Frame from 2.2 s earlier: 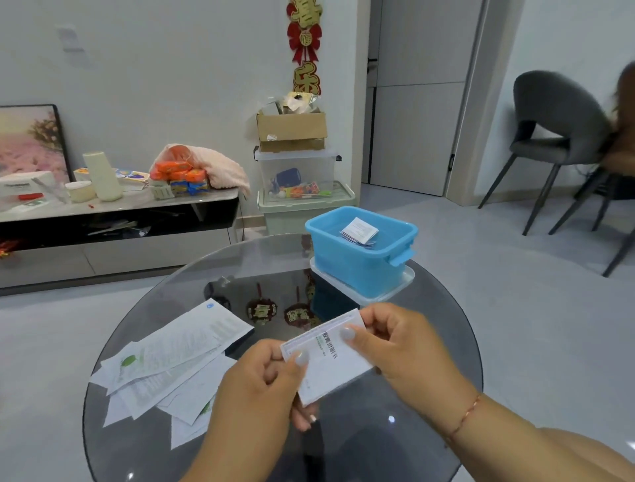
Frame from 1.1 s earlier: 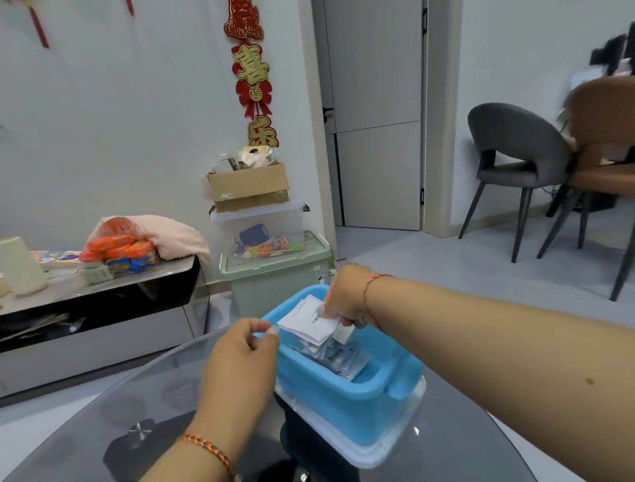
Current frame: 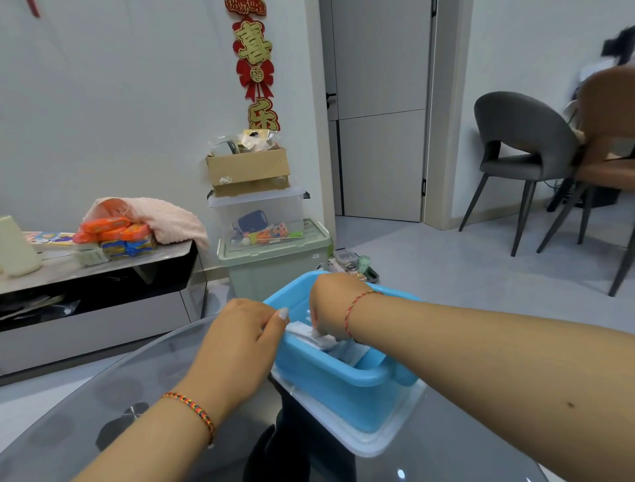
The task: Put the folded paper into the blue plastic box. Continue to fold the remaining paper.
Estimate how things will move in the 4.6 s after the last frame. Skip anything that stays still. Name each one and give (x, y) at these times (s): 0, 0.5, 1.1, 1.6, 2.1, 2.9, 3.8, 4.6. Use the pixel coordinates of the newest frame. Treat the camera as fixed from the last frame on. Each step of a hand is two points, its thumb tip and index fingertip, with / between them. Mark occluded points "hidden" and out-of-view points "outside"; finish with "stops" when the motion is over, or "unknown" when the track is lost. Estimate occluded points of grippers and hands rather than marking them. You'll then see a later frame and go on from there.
bundle of folded white leaflets: (312, 336) (313, 324) (336, 319) stops
left hand: (285, 304)/(276, 325) (275, 299)/(272, 314) (15, 428)/(52, 462) outside outside outside outside unknown
right hand: (322, 319)/(327, 321) (309, 301)/(308, 306) (306, 273)/(301, 284) outside outside unknown

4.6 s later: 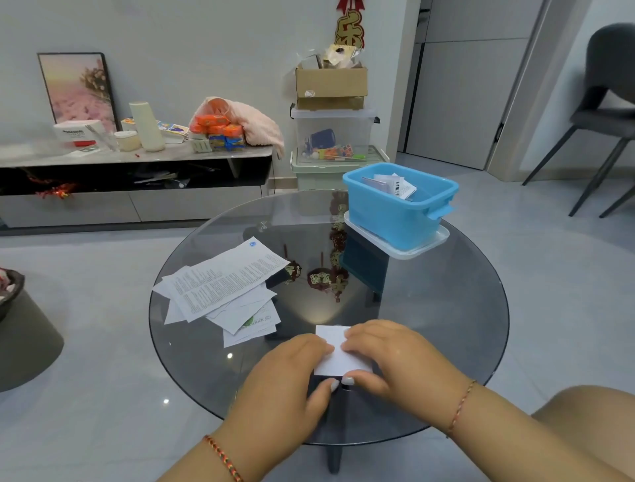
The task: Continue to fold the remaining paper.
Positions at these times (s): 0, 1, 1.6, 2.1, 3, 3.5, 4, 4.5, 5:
small white paper slip: (340, 350) (342, 348) (341, 344) (347, 344) (343, 342) (338, 316) (338, 316) (340, 304) (357, 310)
white printed leaflet: (241, 309) (241, 309) (241, 309) (241, 309) (241, 309) (241, 309) (240, 299) (255, 291) (326, 380)
left hand: (338, 380)/(336, 355) (335, 365)/(343, 342) (332, 346)/(326, 352) (336, 332)/(320, 329) (321, 335)/(328, 327) (252, 313)/(238, 294) (240, 309)/(236, 297) (237, 303)/(247, 300) (329, 422)/(330, 391)
right hand: (343, 377)/(344, 357) (342, 343)/(352, 350) (351, 345)/(371, 363) (353, 341)/(362, 329) (334, 397)/(334, 384) (338, 342)/(333, 339) (326, 352)/(327, 341) (337, 324)/(341, 292) (363, 389)/(347, 390)

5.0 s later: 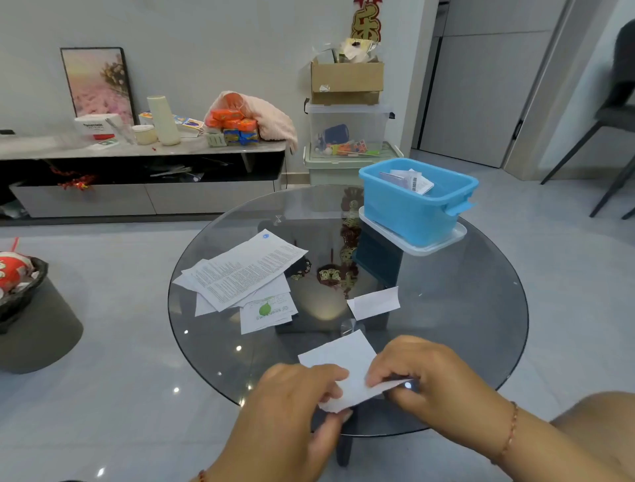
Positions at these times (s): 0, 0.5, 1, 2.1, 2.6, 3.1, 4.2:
white printed leaflet: (346, 371) (343, 368) (351, 378) (327, 382) (327, 384) (318, 392) (332, 398)
left hand: (346, 413)/(347, 383) (322, 399)/(326, 343) (351, 436)/(342, 393) (318, 402)/(307, 415) (308, 414)/(328, 401) (307, 425)/(296, 397) (312, 365)/(313, 363)
right hand: (379, 382)/(363, 383) (357, 359)/(365, 330) (345, 420)/(333, 348) (334, 376)/(375, 384) (343, 364)/(365, 355) (324, 451)/(323, 381) (332, 364)/(332, 356)

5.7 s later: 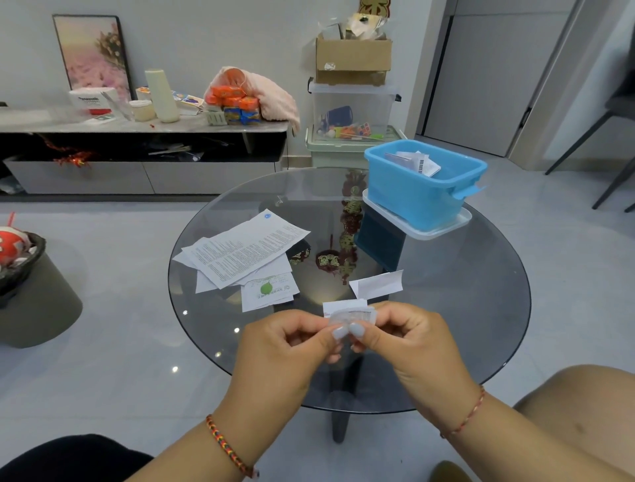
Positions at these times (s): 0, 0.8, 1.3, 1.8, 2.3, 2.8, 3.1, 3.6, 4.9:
small white paper slip: (377, 285) (377, 285) (375, 276) (373, 286) (387, 284) (386, 271) (386, 267) (380, 279) (394, 269)
white printed leaflet: (348, 314) (376, 310) (375, 285) (374, 289) (389, 279) (388, 267) (388, 263) (382, 274) (399, 264)
large printed sheet with blue logo: (247, 247) (247, 247) (247, 247) (247, 247) (247, 247) (247, 247) (247, 247) (247, 247) (386, 313)
left hand: (343, 322)/(344, 332) (361, 295)/(366, 276) (376, 282)/(353, 262) (372, 279)/(370, 266) (375, 249)/(370, 272) (370, 238)/(367, 268) (360, 239)/(367, 265) (339, 231)/(330, 242) (317, 300)/(328, 288)
right hand: (344, 320)/(350, 331) (379, 303)/(384, 308) (383, 279)/(399, 287) (379, 279)/(371, 272) (383, 263)/(383, 275) (391, 253)/(382, 262) (391, 257)/(388, 256) (399, 247)/(410, 245) (388, 303)/(391, 256)

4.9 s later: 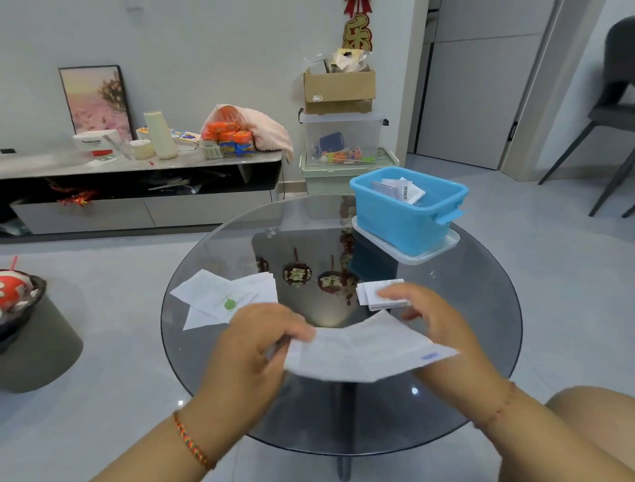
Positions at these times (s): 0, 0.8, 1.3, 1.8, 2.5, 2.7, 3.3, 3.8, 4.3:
large printed sheet with blue logo: (365, 353) (352, 367) (351, 374) (340, 374) (356, 403) (347, 388) (345, 380) (337, 383) (351, 408)
left hand: (300, 340)/(310, 328) (320, 403)/(305, 431) (315, 396)/(307, 369) (364, 465)/(343, 411) (338, 444)/(346, 434) (326, 425)/(327, 421) (320, 402)/(307, 409) (348, 463)/(346, 412) (345, 464)/(334, 439)
right hand: (373, 338)/(370, 292) (380, 373)/(411, 390) (381, 372)/(401, 347) (362, 378)/(346, 348) outside/(354, 405) (369, 414)/(366, 407) (355, 386)/(387, 381) (357, 395)/(331, 365) outside/(340, 396)

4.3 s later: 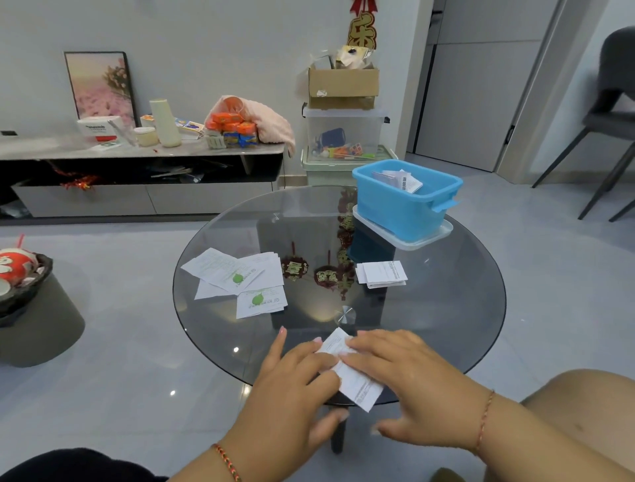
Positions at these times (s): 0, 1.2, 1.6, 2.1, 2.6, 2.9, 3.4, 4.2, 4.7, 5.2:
large printed sheet with blue logo: (349, 369) (338, 357) (342, 360) (340, 383) (374, 289) (377, 263) (379, 271) (375, 268) stops
paper slip with green logo: (221, 271) (221, 271) (221, 271) (221, 271) (221, 271) (221, 271) (221, 271) (221, 271) (219, 265) (293, 275)
left hand: (343, 413)/(334, 393) (326, 373)/(310, 363) (320, 380)/(339, 370) (325, 393)/(329, 387) (355, 274)/(355, 276) (359, 258)/(357, 261) (362, 267)/(355, 262) (266, 276)/(249, 266) (226, 280)/(230, 281) (268, 299)/(289, 287)
right hand: (370, 437)/(340, 358) (340, 357)/(364, 344) (351, 357)/(334, 328) (342, 402)/(334, 382) (381, 288)/(393, 270) (388, 259)/(392, 244) (386, 272)/(395, 250) (365, 286)/(371, 268) (343, 302)/(348, 281) (347, 307)/(351, 280)

